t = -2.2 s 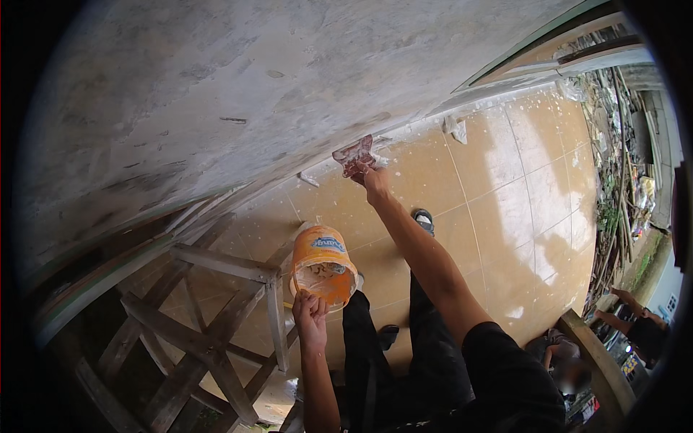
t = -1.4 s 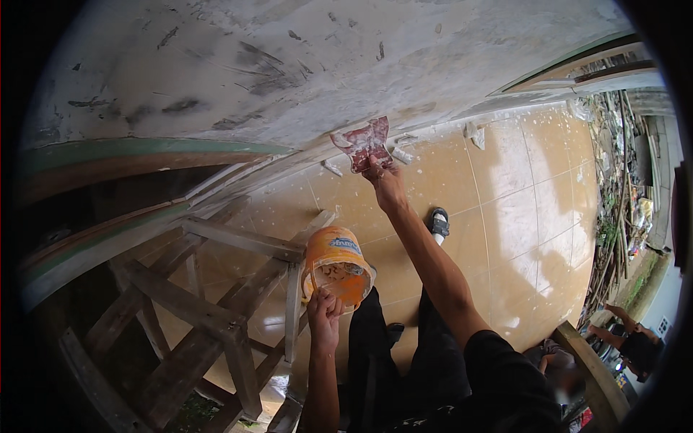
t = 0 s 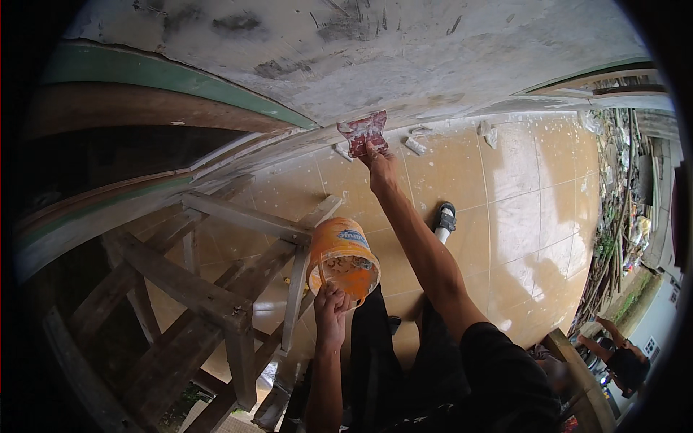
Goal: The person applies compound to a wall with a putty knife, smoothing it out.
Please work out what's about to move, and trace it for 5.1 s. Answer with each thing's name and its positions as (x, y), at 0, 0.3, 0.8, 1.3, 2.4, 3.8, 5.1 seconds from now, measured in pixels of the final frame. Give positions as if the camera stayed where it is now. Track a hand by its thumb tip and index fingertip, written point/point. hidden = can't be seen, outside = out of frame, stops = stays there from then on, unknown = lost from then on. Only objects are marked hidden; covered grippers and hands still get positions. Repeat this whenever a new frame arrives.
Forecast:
orange plastic bucket: (343, 261) (344, 261) (339, 250) (333, 235) (329, 252) (335, 230) (342, 242)
dark red putty knife: (364, 133) (380, 131) (361, 128) (356, 137) (353, 136) (385, 216) (392, 210)
left hand: (341, 291)/(331, 300) (342, 291)/(332, 300) (317, 264)/(329, 271) (308, 255)/(316, 263) (303, 267)/(314, 277) (288, 238)/(301, 248) (293, 244)/(304, 253)
right hand: (368, 143)/(363, 141) (386, 149)/(379, 145) (368, 141)/(360, 142) (359, 144)/(354, 143) (362, 150)/(355, 148) (409, 248)/(392, 226) (426, 234)/(409, 220)

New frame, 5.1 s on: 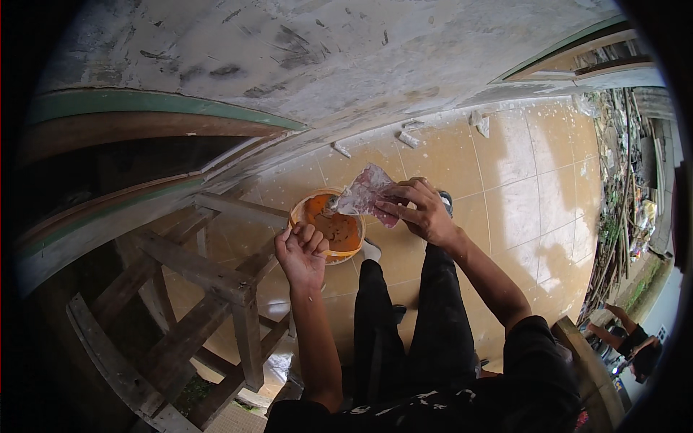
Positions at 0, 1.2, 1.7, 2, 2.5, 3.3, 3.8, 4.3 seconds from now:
orange plastic bucket: (328, 224) (349, 216) (374, 210) (376, 199) (372, 201) (377, 198) stops
dark red putty knife: (368, 194) (455, 143) (450, 103) (451, 102) (454, 98) (449, 98) (443, 94) (447, 110)
left hand: (287, 227)/(297, 235) (299, 225)/(309, 231) (327, 217)/(334, 227) (329, 208)/(335, 219) (324, 209)/(332, 220) (328, 207)/(335, 216) stops
right hand: (402, 214)/(382, 201) (462, 148)/(459, 146) (453, 110)/(452, 107) (455, 107)/(453, 104) (456, 101)/(455, 98) (453, 99)/(450, 101) (446, 93)/(442, 97) (449, 114)/(446, 116)

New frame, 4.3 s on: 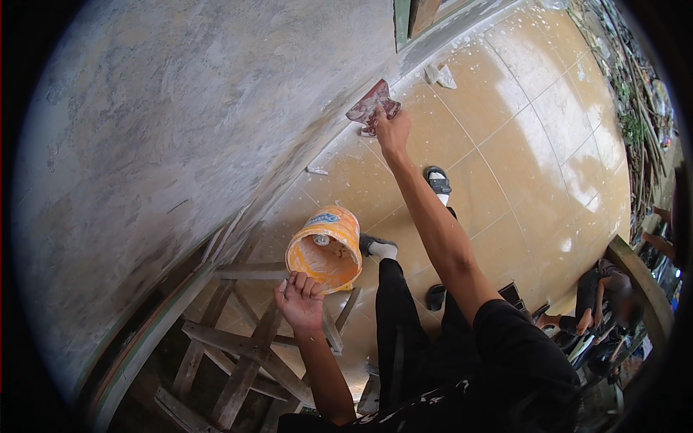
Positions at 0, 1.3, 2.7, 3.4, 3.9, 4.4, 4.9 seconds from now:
orange plastic bucket: (324, 249) (282, 368) outside (236, 429) (246, 424) (255, 425) (265, 419)
dark red putty knife: (372, 105) (331, 332) (264, 392) (275, 381) (225, 418) (208, 385) (295, 357)
left hand: (282, 280)/(291, 284) (239, 375)/(247, 365) (199, 429)/(204, 419) (196, 424)/(199, 415) (198, 416)/(203, 410) (198, 413)/(209, 409) (209, 403)/(225, 405)
right hand: (376, 108)/(376, 112) (346, 332)/(344, 297) (264, 391)/(241, 385) (268, 382)/(231, 363) (231, 419)/(202, 413) (233, 394)/(224, 384) (260, 352)/(251, 340)

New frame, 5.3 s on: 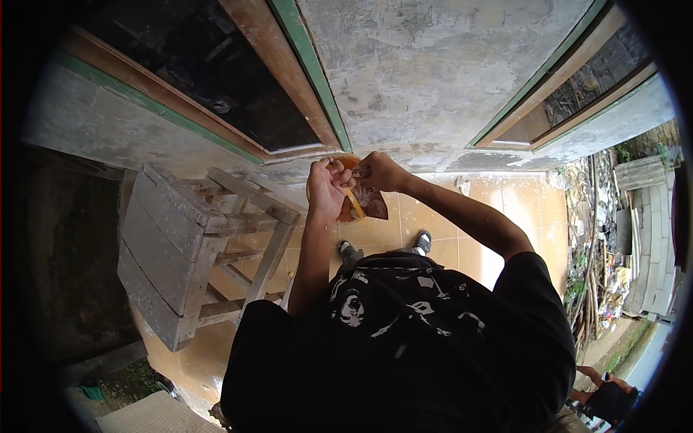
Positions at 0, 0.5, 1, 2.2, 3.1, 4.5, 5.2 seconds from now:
orange plastic bucket: (344, 192) (338, 178) (330, 182) (332, 180) (335, 180) (358, 188) (393, 205)
dark red putty knife: (370, 200) (377, 173) (365, 169) (375, 184) (388, 178) (397, 200) (462, 197)
left hand: (326, 160)/(332, 166) (308, 154)/(315, 159) (295, 160)/(304, 164) (297, 158)/(308, 164) (298, 160)/(307, 164) (321, 171)/(328, 173) (375, 200)/(377, 208)
right hand: (362, 183)/(359, 175) (383, 165)/(384, 157) (376, 174)/(376, 162) (399, 201)/(379, 193) (397, 167)/(398, 167) (407, 192)/(407, 195) (468, 206)/(462, 203)

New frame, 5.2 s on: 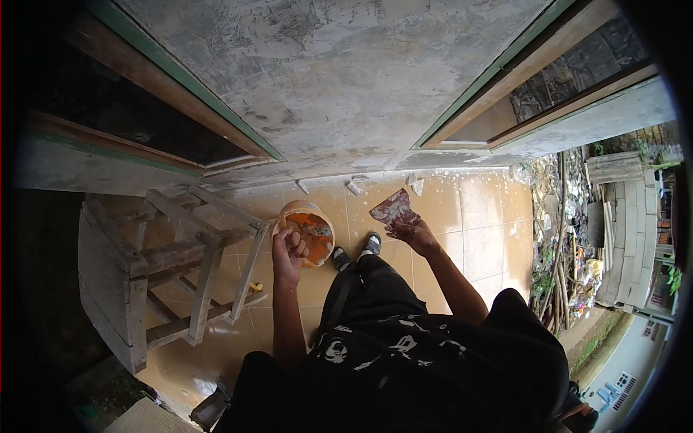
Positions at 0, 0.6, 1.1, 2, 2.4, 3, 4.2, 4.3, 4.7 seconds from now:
orange plastic bucket: (306, 233) (324, 228) (354, 218) (348, 223) (349, 223) (350, 221) (340, 232) stops
dark red putty knife: (395, 211) (401, 201) (414, 171) (401, 153) (381, 153) (410, 151) (368, 152) (375, 152) (346, 154)
left hand: (286, 229)/(289, 236) (318, 229)/(317, 243) (350, 223)/(356, 235) (353, 232)/(358, 240) (351, 231)/(356, 239) (352, 230)/(357, 238) (342, 241)/(348, 248) stops
right hand: (401, 222)/(395, 218) (405, 213)/(401, 210) (424, 177)/(419, 177) (404, 157)/(405, 158) (386, 159)/(387, 158) (413, 156)/(415, 157) (373, 160)/(375, 159) (380, 158)/(382, 158) (351, 159)/(354, 160)

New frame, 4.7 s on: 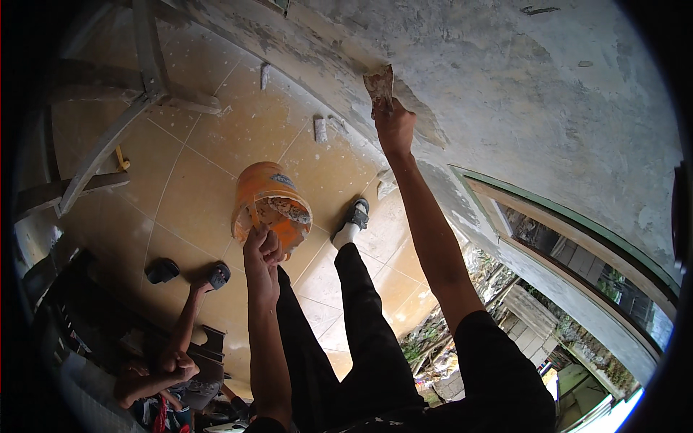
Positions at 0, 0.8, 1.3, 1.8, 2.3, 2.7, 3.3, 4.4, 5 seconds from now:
orange plastic bucket: (272, 207) (292, 241) outside outside hidden hidden hidden hidden hidden
dark red putty knife: (380, 89) (431, 191) (545, 333) (570, 399) (591, 418) (607, 400) (633, 324) hidden (648, 305)
left hand: (260, 227)/(262, 246) (278, 256)/(279, 253) outside unknown
right hand: (381, 102)/(382, 106) (436, 222)/(428, 213) (535, 352)/(548, 342) (580, 371)/(602, 382) unknown

